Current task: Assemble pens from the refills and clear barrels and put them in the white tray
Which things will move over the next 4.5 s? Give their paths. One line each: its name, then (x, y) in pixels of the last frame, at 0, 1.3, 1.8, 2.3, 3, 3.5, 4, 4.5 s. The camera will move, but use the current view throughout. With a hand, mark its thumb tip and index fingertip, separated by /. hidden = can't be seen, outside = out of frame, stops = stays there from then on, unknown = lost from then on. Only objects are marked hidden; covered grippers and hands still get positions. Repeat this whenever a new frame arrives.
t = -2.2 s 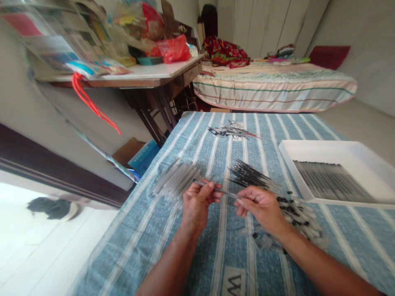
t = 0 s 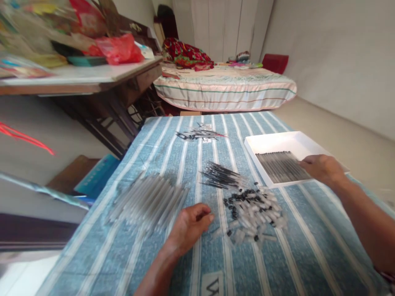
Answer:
clear pen barrel: hidden (177, 198) (180, 197) (190, 198) (198, 202) (196, 204) (192, 201) (191, 202)
left hand: (212, 217)/(211, 219) (181, 208)/(181, 212) (187, 205)/(190, 209) (188, 205)/(189, 208) (195, 212)/(195, 212) (198, 211)/(201, 205) (193, 207)/(194, 205) (195, 208)/(198, 193)

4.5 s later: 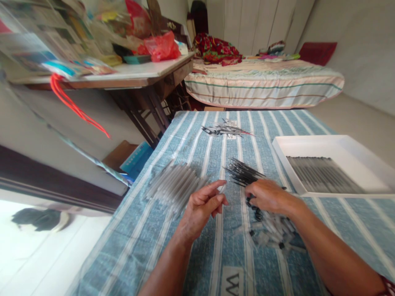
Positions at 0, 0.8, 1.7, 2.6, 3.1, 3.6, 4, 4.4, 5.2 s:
clear pen barrel: (219, 191) (227, 200) (229, 205) (229, 205) (228, 203) (228, 203) (228, 202) (229, 202) (217, 193)
small black end plug: (249, 197) (237, 194) (237, 200) (236, 200) (234, 199) (236, 198) (234, 198) (235, 198) (223, 182)
left hand: (223, 197)/(226, 183) (231, 207)/(237, 193) (232, 211)/(240, 207) (229, 210)/(235, 214) (228, 209)/(234, 209) (228, 208)/(235, 209) (228, 208)/(235, 208) (228, 208)/(234, 209) (221, 197)/(219, 200)
right hand: (254, 201)/(251, 202) (240, 197)/(238, 195) (239, 202)/(238, 204) (237, 202)/(237, 205) (234, 198)/(240, 204) (234, 200)/(238, 202) (233, 198)/(243, 206) (234, 198)/(239, 203) (242, 204)/(247, 206)

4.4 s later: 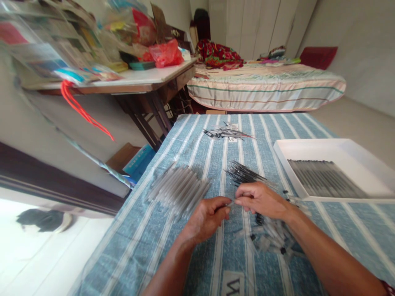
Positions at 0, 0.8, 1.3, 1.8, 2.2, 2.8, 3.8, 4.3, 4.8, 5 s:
clear pen barrel: (230, 205) (218, 196) (213, 199) (210, 198) (212, 198) (213, 196) (302, 168) (343, 172) stops
small black end plug: (236, 201) (225, 185) (203, 178) (189, 179) (189, 181) (187, 183) hidden hidden hidden hidden
clear pen cap: hidden hidden (237, 229) (231, 214) (229, 209) (228, 202) hidden hidden hidden hidden
left hand: (229, 211)/(235, 212) (222, 200)/(220, 203) (217, 192)/(213, 195) (209, 187)/(205, 190) (209, 188)/(206, 191) (207, 186)/(203, 187) (235, 201)/(232, 199) unknown
right hand: (235, 201)/(240, 206) (243, 207)/(248, 209) (245, 234)/(245, 235) (235, 220)/(239, 218) (230, 215)/(235, 214) (228, 207)/(234, 211) (299, 166)/(299, 172) (347, 175)/(347, 180) (344, 175)/(350, 184) (346, 175)/(352, 184)

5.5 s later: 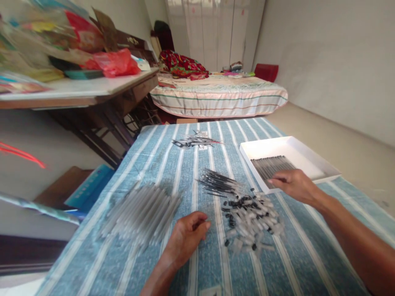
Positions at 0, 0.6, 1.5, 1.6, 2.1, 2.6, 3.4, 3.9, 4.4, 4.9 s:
clear pen barrel: hidden (172, 205) (181, 207) (187, 208) (194, 211) (199, 213) (191, 207) (198, 211) stops
small black end plug: hidden hidden hidden hidden hidden hidden (223, 206) (204, 201) (203, 205) (202, 206)
left hand: (211, 224)/(211, 225) (175, 214)/(178, 213) (183, 216)/(187, 219) (184, 214)/(188, 219) (191, 216)/(196, 219) (200, 220)/(201, 220) (195, 215)/(195, 198) (201, 220)/(204, 202) (201, 220)/(205, 204) (200, 220)/(206, 212)
right hand: (270, 180)/(279, 189) (222, 200)/(226, 204) (222, 199)/(221, 201) (224, 195)/(223, 196) (224, 193)/(224, 194) (215, 204)/(210, 207) (225, 205)/(228, 210) (206, 199)/(201, 203) (204, 202)/(199, 207) (204, 203)/(200, 211)

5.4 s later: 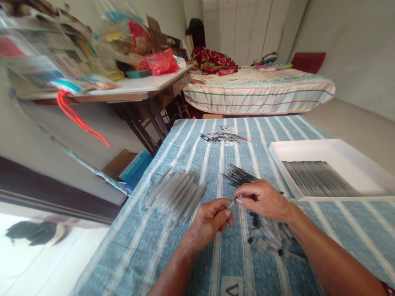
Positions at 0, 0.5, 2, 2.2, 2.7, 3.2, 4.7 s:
clear pen barrel: (230, 206) (231, 208) (231, 209) (230, 208) (231, 204) (219, 197) (212, 200)
small black end plug: (236, 199) (236, 203) (238, 203) (235, 201) (228, 194) (221, 188) (197, 184)
left hand: (232, 212)/(237, 206) (233, 214)/(239, 211) (233, 216)/(240, 213) (232, 215)/(239, 212) (230, 209)/(234, 213) (221, 201)/(218, 205) (213, 192)/(210, 196)
right hand: (239, 201)/(235, 201) (236, 201)/(245, 210) (234, 199)/(247, 211) (233, 203)/(244, 211) (233, 198)/(248, 207) (248, 177)/(257, 188) (263, 217)/(268, 216)

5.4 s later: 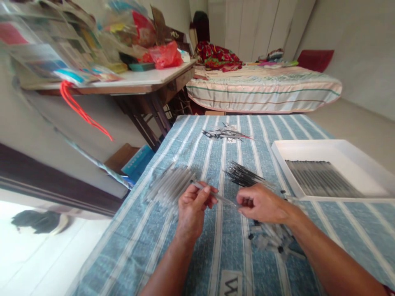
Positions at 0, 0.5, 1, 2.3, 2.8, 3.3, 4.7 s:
clear pen barrel: (215, 195) (217, 195) (216, 195) (338, 164) (337, 171) (338, 174) (350, 179)
clear pen cap: (239, 206) (232, 200) (230, 201) hidden hidden hidden hidden
right hand: (243, 210)/(244, 211) (234, 203)/(237, 208) (229, 202)/(236, 212) (345, 170)/(343, 172) (342, 174)/(344, 178) (341, 176)/(343, 178) (348, 175)/(354, 180)

